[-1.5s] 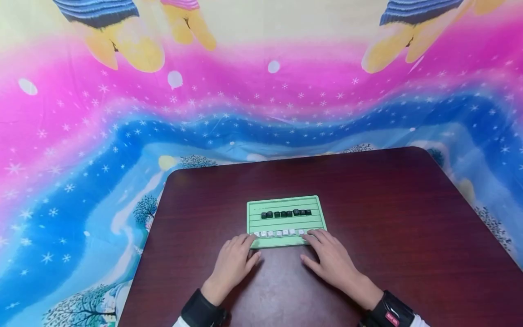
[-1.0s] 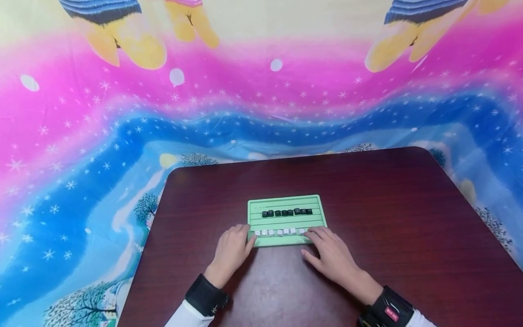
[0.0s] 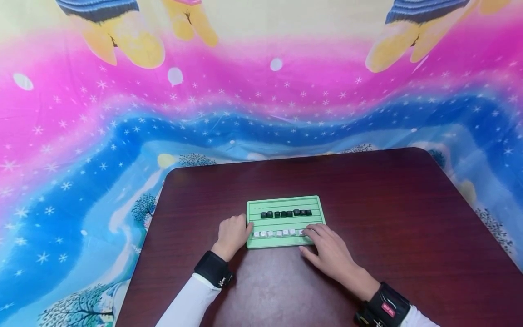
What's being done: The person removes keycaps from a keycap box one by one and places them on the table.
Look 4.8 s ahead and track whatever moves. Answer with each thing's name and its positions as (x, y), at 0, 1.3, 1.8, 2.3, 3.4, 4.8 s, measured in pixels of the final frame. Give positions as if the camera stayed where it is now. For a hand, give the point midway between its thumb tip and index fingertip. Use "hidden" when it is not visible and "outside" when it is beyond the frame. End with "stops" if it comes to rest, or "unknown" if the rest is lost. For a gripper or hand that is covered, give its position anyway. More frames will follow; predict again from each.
white keycap: (300, 232) (300, 232) (300, 232) (300, 232) (290, 235) (260, 254)
right hand: (304, 241) (307, 230) (303, 232) (302, 233) (291, 237) (261, 256)

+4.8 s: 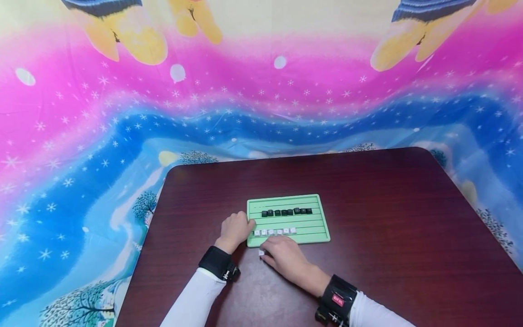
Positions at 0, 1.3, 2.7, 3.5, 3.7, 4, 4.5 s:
white keycap: (261, 253) (250, 257) stops
right hand: (262, 255) (252, 258) (257, 253) (268, 242) (269, 239) (272, 238) (277, 233)

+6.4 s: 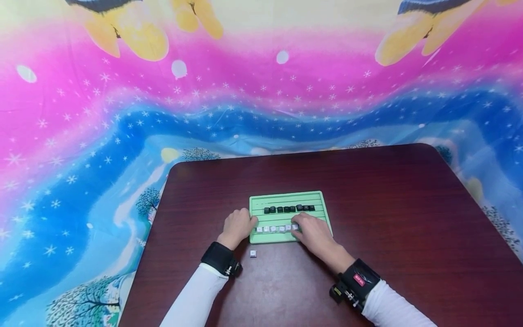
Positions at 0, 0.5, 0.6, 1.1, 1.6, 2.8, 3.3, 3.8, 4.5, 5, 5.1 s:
white keycap: (295, 227) (295, 227) (295, 227) (295, 227) (292, 224) (283, 232) (277, 237) (273, 241) (267, 248) (262, 251) (261, 252)
right hand: (295, 228) (296, 229) (296, 229) (295, 228) (293, 226) (283, 234) (277, 239) (272, 243) (266, 250) (261, 253) (261, 253)

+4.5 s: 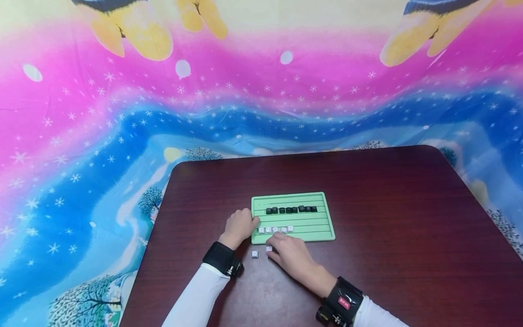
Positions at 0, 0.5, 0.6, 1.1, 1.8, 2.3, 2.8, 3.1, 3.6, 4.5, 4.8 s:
white keycap: (269, 249) (264, 252) (263, 253) stops
right hand: (269, 251) (263, 254) (263, 254) (263, 257) (261, 258) (261, 257) (261, 254) (262, 252) (265, 249) (271, 241) (273, 238)

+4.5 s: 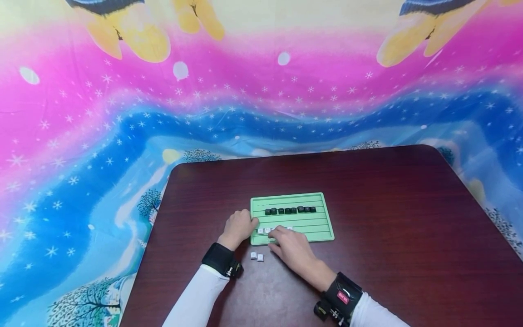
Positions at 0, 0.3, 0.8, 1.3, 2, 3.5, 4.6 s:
right hand: (270, 242) (273, 239) (277, 237) (281, 233) (286, 231) stops

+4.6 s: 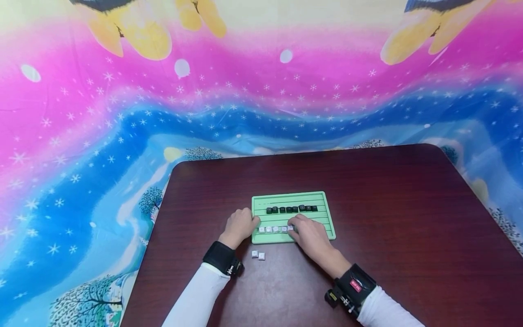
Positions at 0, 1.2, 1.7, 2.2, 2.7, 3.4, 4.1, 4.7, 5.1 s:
white keycap: (290, 228) (287, 232) (284, 235) (281, 239) (279, 242) (275, 248) (271, 253) stops
right hand: (290, 230) (286, 233) (284, 237) (281, 240) (279, 244) (276, 250) (272, 255) (269, 257) (268, 257)

